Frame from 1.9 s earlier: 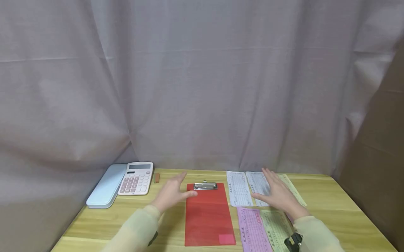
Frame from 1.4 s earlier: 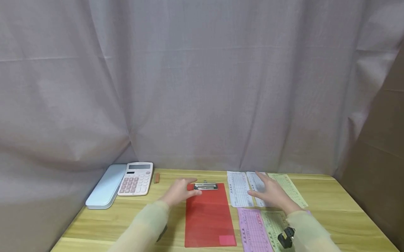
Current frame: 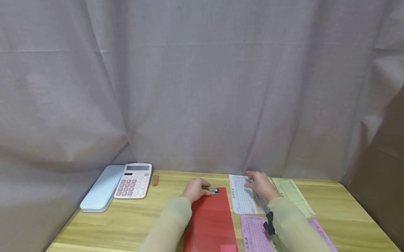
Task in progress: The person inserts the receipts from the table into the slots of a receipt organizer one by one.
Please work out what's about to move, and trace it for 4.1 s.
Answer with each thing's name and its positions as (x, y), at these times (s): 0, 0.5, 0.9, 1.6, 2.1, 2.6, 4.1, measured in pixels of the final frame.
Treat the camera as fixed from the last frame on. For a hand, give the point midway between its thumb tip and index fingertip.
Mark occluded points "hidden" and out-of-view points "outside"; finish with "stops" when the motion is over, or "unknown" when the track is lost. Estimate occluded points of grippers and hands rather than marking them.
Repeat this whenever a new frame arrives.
right hand: (252, 179) (249, 179) (248, 181) (247, 179) (248, 180) (249, 178) (258, 196)

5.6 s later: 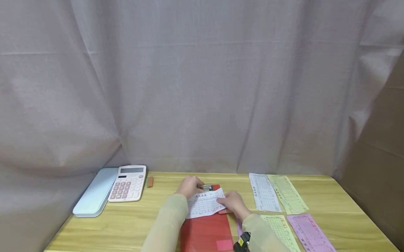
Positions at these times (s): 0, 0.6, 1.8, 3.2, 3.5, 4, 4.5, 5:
right hand: (225, 200) (226, 199) (223, 194) (225, 194) (230, 192) (242, 185) (261, 179) (265, 176)

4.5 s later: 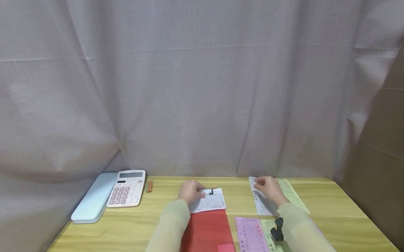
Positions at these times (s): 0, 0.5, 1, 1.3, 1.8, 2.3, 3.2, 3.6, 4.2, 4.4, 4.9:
white receipt: (262, 198) (262, 198) (260, 195) (258, 195) (257, 196) (252, 193) (246, 190) (244, 191) (232, 200) (229, 203) (215, 208)
right hand: (261, 183) (266, 179) (266, 180) (264, 180) (264, 181) (265, 179) (268, 182) (267, 185) (256, 194) (252, 197) (240, 202)

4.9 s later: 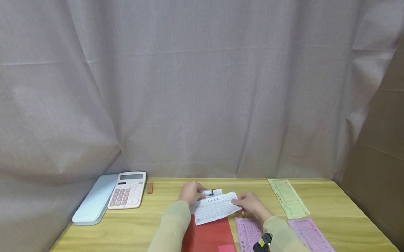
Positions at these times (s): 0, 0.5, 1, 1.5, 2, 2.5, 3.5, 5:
white receipt: (216, 208) (210, 209) (207, 208) (208, 209) (207, 208) (207, 205) (207, 203) (208, 202)
right hand: (240, 203) (233, 204) (228, 203) (228, 204) (226, 203) stops

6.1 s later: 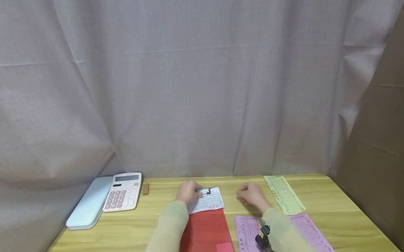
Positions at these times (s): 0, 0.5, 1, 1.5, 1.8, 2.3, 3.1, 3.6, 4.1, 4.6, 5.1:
yellow receipt: (285, 195) (285, 195) (285, 195) (285, 195) (278, 194) (272, 195) (268, 193) (266, 187) (262, 188) (252, 189) (237, 195)
right hand: (245, 193) (268, 184) (278, 177) (280, 177) (281, 178) (283, 181) (285, 181) (287, 180) (283, 180) (276, 182) (260, 189)

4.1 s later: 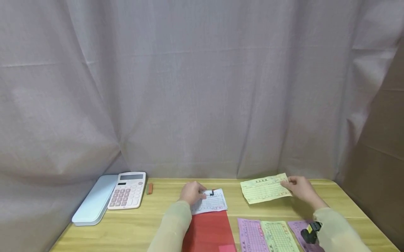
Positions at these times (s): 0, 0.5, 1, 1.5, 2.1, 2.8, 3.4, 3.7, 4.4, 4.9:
yellow receipt: (266, 189) (256, 189) (241, 196) (226, 206) (214, 209) (209, 208) (207, 209) (208, 208) (208, 206) (208, 201)
right hand: (288, 184) (280, 185) (264, 192) (250, 202) (237, 204) (230, 202) (227, 204) (226, 204) (225, 204) (226, 200)

